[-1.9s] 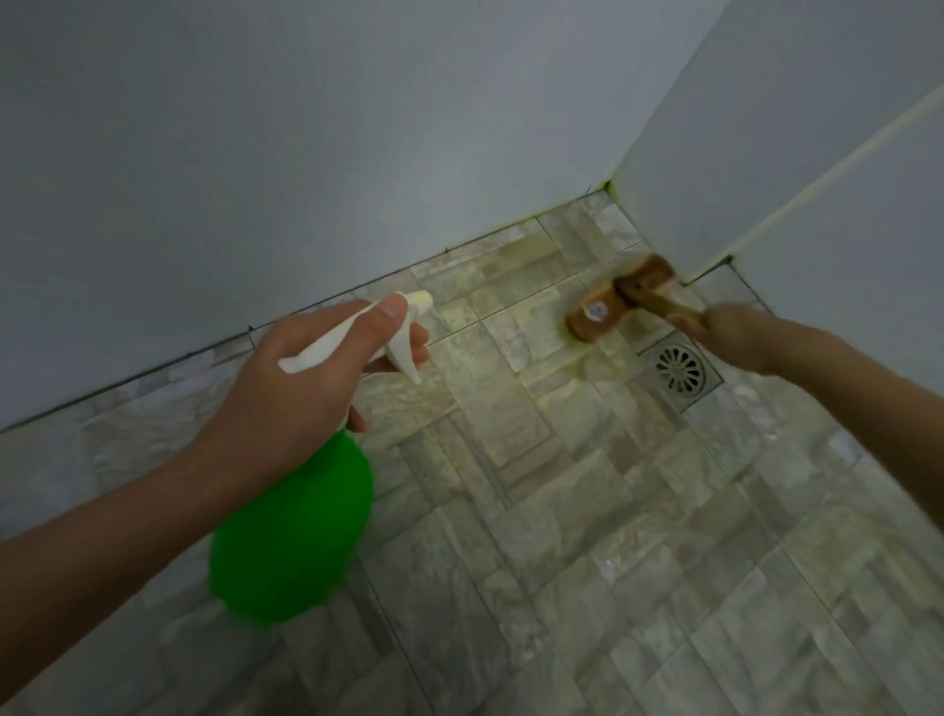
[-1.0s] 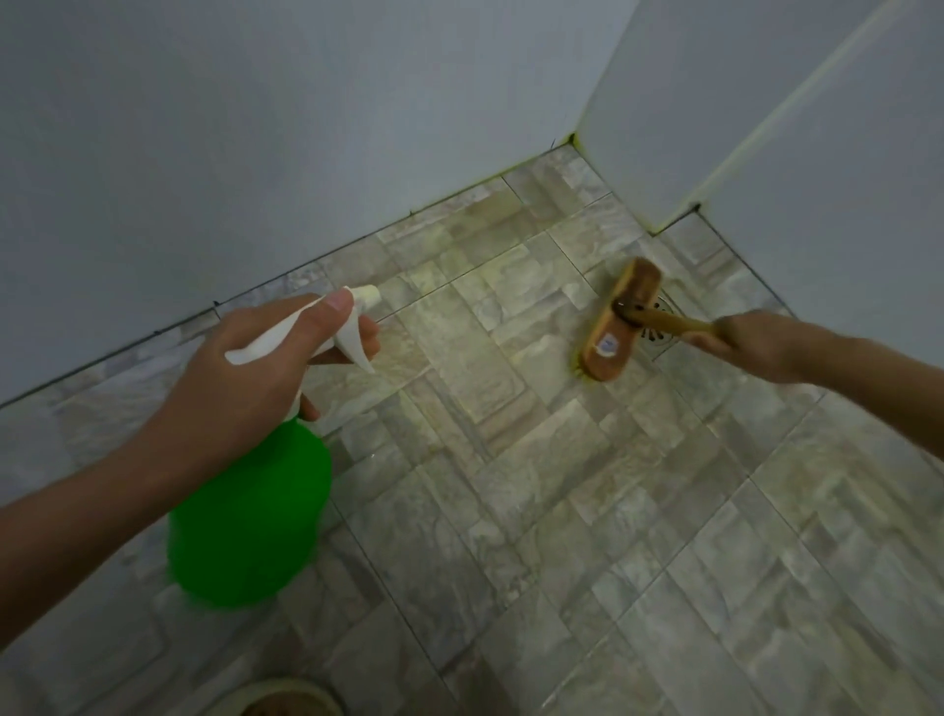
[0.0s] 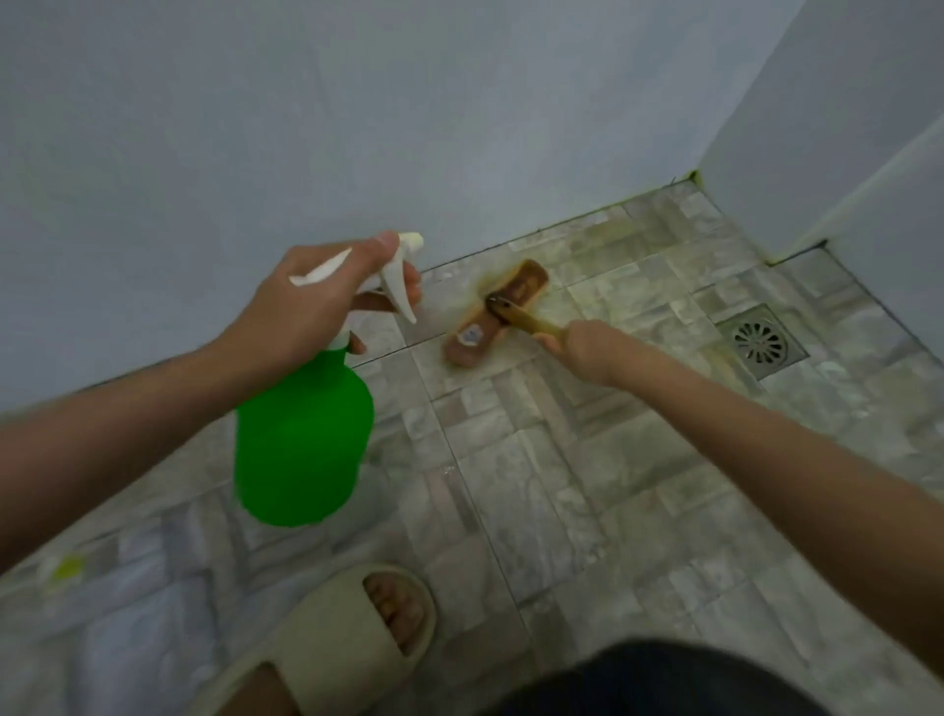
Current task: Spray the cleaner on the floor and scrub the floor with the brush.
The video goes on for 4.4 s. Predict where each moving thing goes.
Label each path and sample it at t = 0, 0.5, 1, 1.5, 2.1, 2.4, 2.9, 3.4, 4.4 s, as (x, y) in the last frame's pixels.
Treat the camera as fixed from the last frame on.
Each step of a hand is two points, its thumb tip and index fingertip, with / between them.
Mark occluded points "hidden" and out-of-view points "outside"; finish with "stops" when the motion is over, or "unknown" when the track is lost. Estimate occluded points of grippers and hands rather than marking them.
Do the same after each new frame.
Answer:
green spray bottle with white trigger: (310, 406) (210, 398) (176, 392) (217, 402) (247, 378) (286, 362) (270, 343) (265, 330) (374, 290)
wooden scrub brush with handle: (504, 309) (541, 325) (485, 379) (485, 407) (582, 291) (536, 335) (466, 274) (544, 240) (686, 325)
left hand: (389, 231)/(417, 273) (322, 226)/(354, 262) (287, 248)/(316, 268) (318, 267)/(351, 302) (328, 253)/(379, 288) (352, 242)/(408, 269) (334, 215)/(357, 233) (320, 202)/(350, 229) (435, 167)/(459, 197)
right hand: (538, 335)/(568, 357) (607, 323)/(627, 344) (465, 469)/(470, 466) (447, 483)/(447, 494) (566, 347)/(574, 342) (514, 393)/(509, 429) (460, 337)/(463, 367) (557, 302)/(576, 346) (753, 380)/(797, 419)

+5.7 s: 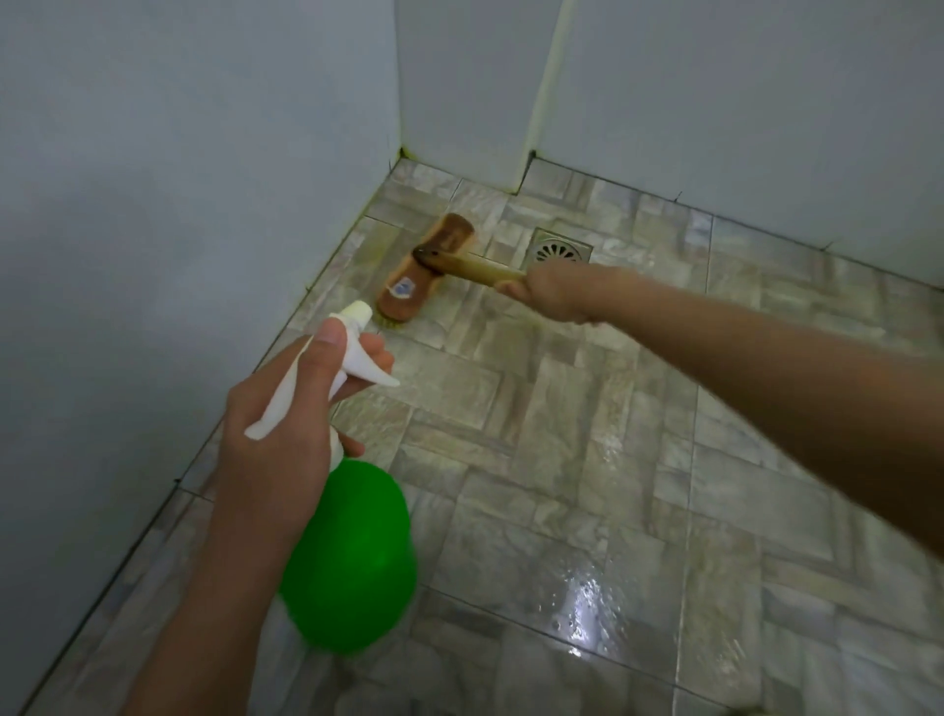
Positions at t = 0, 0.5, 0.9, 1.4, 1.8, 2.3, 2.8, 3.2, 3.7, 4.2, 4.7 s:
green spray bottle with white trigger: (354, 520) (292, 638) (268, 654) (297, 645) (299, 678) outside outside outside outside outside outside
wooden scrub brush with handle: (434, 258) (545, 328) (552, 338) (555, 302) (553, 366) (588, 414) (656, 632) (673, 579) outside outside (760, 697)
left hand: (317, 313)/(375, 323) (293, 387)/(356, 407) (285, 423)/(341, 427) (315, 420)/(369, 433) (313, 432)/(370, 472) (287, 544)/(361, 519) outside outside outside outside outside
right hand: (501, 284)/(549, 308) (566, 391)/(561, 422) (566, 405)/(573, 452) (570, 363)/(577, 406) (564, 440)/(571, 491) (692, 439)/(731, 474) outside (774, 673)/outside outside outside outside

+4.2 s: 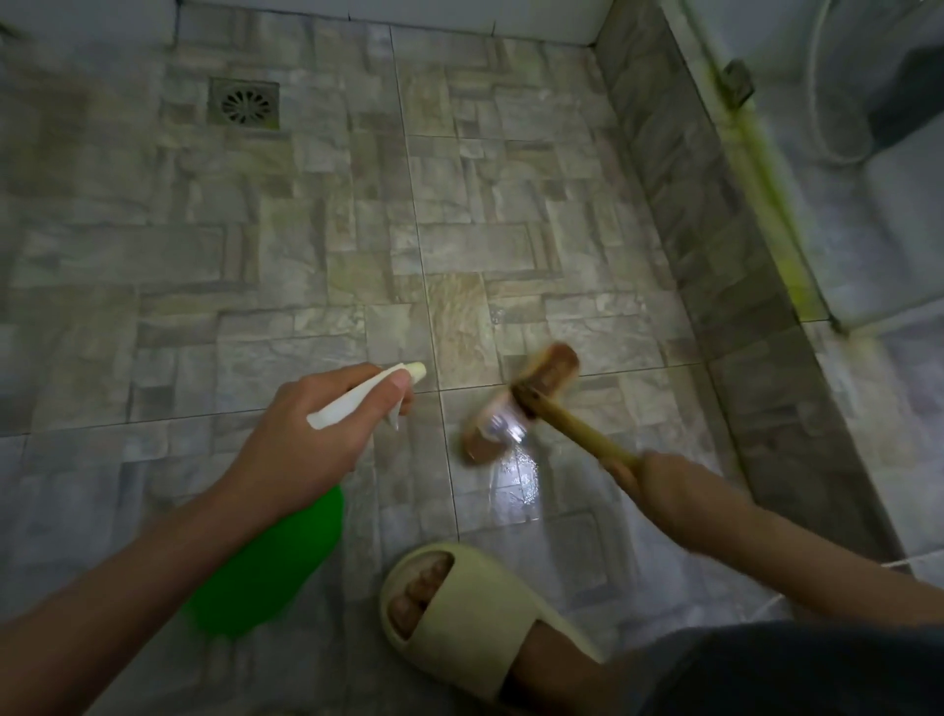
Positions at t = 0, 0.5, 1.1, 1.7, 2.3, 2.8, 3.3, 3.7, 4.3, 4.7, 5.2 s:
green spray bottle with white trigger: (289, 531) (243, 545) (169, 561) (51, 592) (33, 558) (32, 485) (4, 443) (4, 439) outside outside outside
wooden scrub brush with handle: (533, 399) (466, 354) (387, 302) (381, 394) (283, 242) (250, 155) (200, 99) (210, 102) (200, 82) (75, 302) (97, 331)
left hand: (403, 366)/(412, 407) (331, 367)/(366, 392) (234, 351)/(266, 363) (53, 364)/(119, 373) (5, 308)/(96, 335) outside/(31, 251) outside/(14, 247) outside/(6, 256) outside outside outside
right hand: (604, 457)/(631, 484) (536, 409)/(571, 437) (454, 351)/(496, 381) (462, 451)/(497, 472) (331, 284)/(371, 319) (281, 189)/(319, 228) (245, 144)/(283, 185) (251, 150)/(291, 195) (257, 120)/(296, 164) (195, 300)/(261, 311) (202, 323)/(272, 328)

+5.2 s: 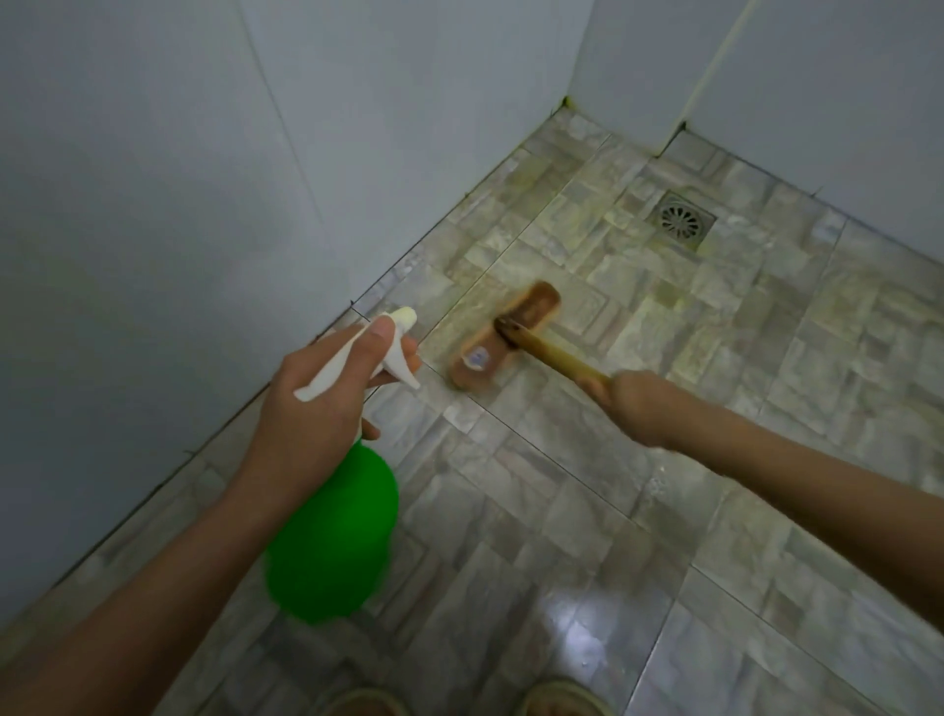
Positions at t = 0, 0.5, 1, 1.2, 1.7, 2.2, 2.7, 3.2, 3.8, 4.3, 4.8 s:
green spray bottle with white trigger: (341, 500) (336, 481) (364, 449) (381, 430) (409, 384) (411, 341) (429, 336) (418, 363) (403, 421) (403, 482) (479, 461)
wooden scrub brush with handle: (513, 331) (473, 266) (477, 229) (499, 230) (547, 198) (601, 188) (653, 202) (608, 238) (496, 276) (628, 358) (670, 313)
left hand: (375, 321)/(408, 332) (364, 305)/(398, 319) (391, 292)/(424, 313) (406, 276)/(435, 296) (425, 240)/(457, 266) (420, 206)/(453, 237) (432, 204)/(469, 232) (427, 211)/(464, 238) (428, 248)/(461, 271) (444, 304)/(476, 321) (537, 306)/(558, 319)
right hand: (578, 374)/(618, 413) (533, 302)/(565, 338) (530, 271)/(563, 308) (561, 272)/(595, 308) (604, 234)/(641, 273) (659, 212)/(689, 245) (701, 232)/(739, 270) (663, 278)/(699, 319) (552, 307)/(591, 340) (665, 428)/(689, 482) (677, 381)/(680, 429)

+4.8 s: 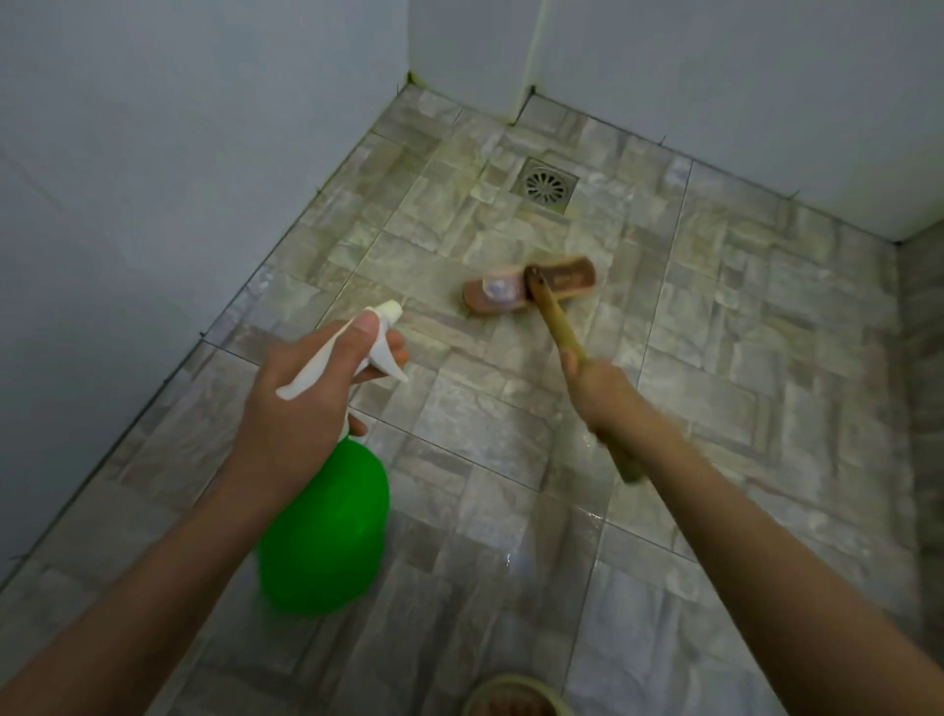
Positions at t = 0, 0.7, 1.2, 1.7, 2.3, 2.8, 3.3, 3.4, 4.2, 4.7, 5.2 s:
green spray bottle with white trigger: (330, 495) (355, 484) (345, 462) (388, 492) (560, 490) (681, 399) (703, 317) (699, 309) (680, 261) (639, 248) (563, 252)
wooden scrub brush with handle: (537, 282) (588, 272) (579, 270) (641, 349) (838, 559) (835, 427) (848, 369) (846, 307) (820, 248) (755, 219) (699, 175)
left hand: (360, 309)/(397, 317) (404, 301)/(447, 321) (381, 296)/(422, 314) (446, 321)/(479, 341) (695, 324)/(709, 351) (835, 238)/(765, 270) (787, 189)/(792, 232) (768, 192)/(797, 237) (740, 155)/(772, 178) (694, 136)/(731, 151) (619, 135)/(641, 153)
right hand: (557, 348)/(569, 395) (617, 331)/(630, 380) (606, 339)/(621, 389) (693, 431)/(699, 475) (878, 658)/(843, 702) (866, 507)/(835, 540) (880, 428)/(842, 482) (864, 365)/(836, 406) (829, 302)/(825, 349) (760, 269)/(751, 315) (703, 222)/(698, 263)

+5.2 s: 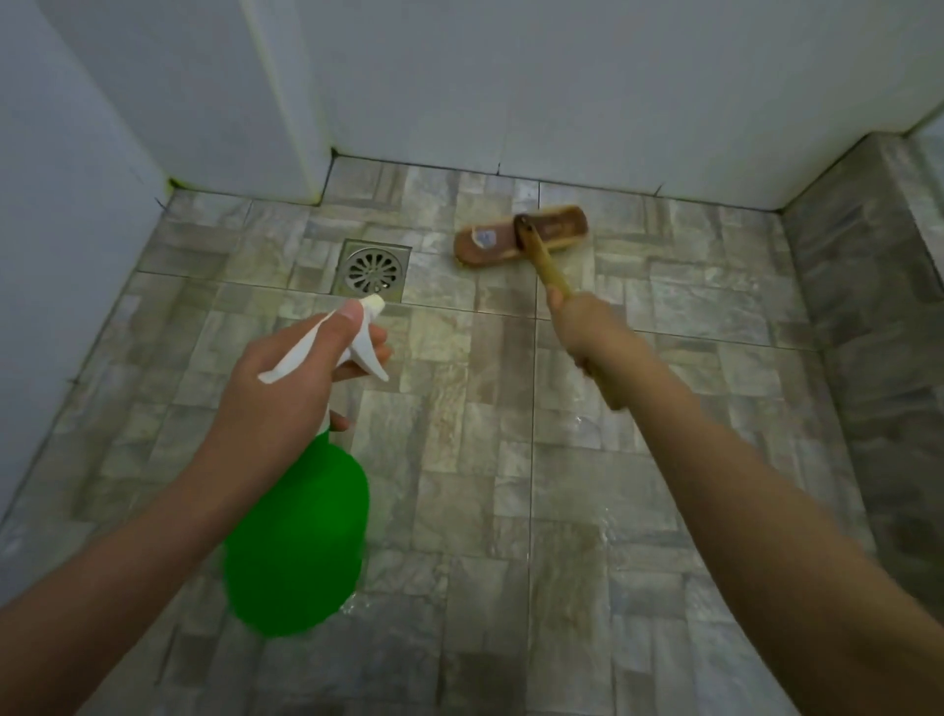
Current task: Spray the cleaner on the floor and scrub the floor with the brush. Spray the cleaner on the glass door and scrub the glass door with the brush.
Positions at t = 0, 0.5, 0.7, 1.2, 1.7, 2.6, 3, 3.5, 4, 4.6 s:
green spray bottle with white trigger: (304, 499) (237, 526) (216, 529) (177, 552) (176, 576) outside (101, 709) hidden hidden hidden
wooden scrub brush with handle: (527, 233) (412, 203) (415, 265) (411, 292) (480, 436) (426, 398) (366, 314) (461, 55) hidden hidden
left hand: (347, 292)/(386, 307) (269, 308)/(313, 333) (238, 314)/(286, 335) (190, 323)/(239, 327) (195, 332)/(255, 356) (153, 471)/(210, 468) (158, 436)/(212, 431) unknown
right hand: (548, 287)/(559, 332) (440, 250)/(453, 288) (459, 331)/(475, 366) (453, 364)/(477, 405) (540, 537)/(575, 577) (484, 479)/(519, 522) (415, 378)/(445, 423) (554, 183)/(578, 292) unknown

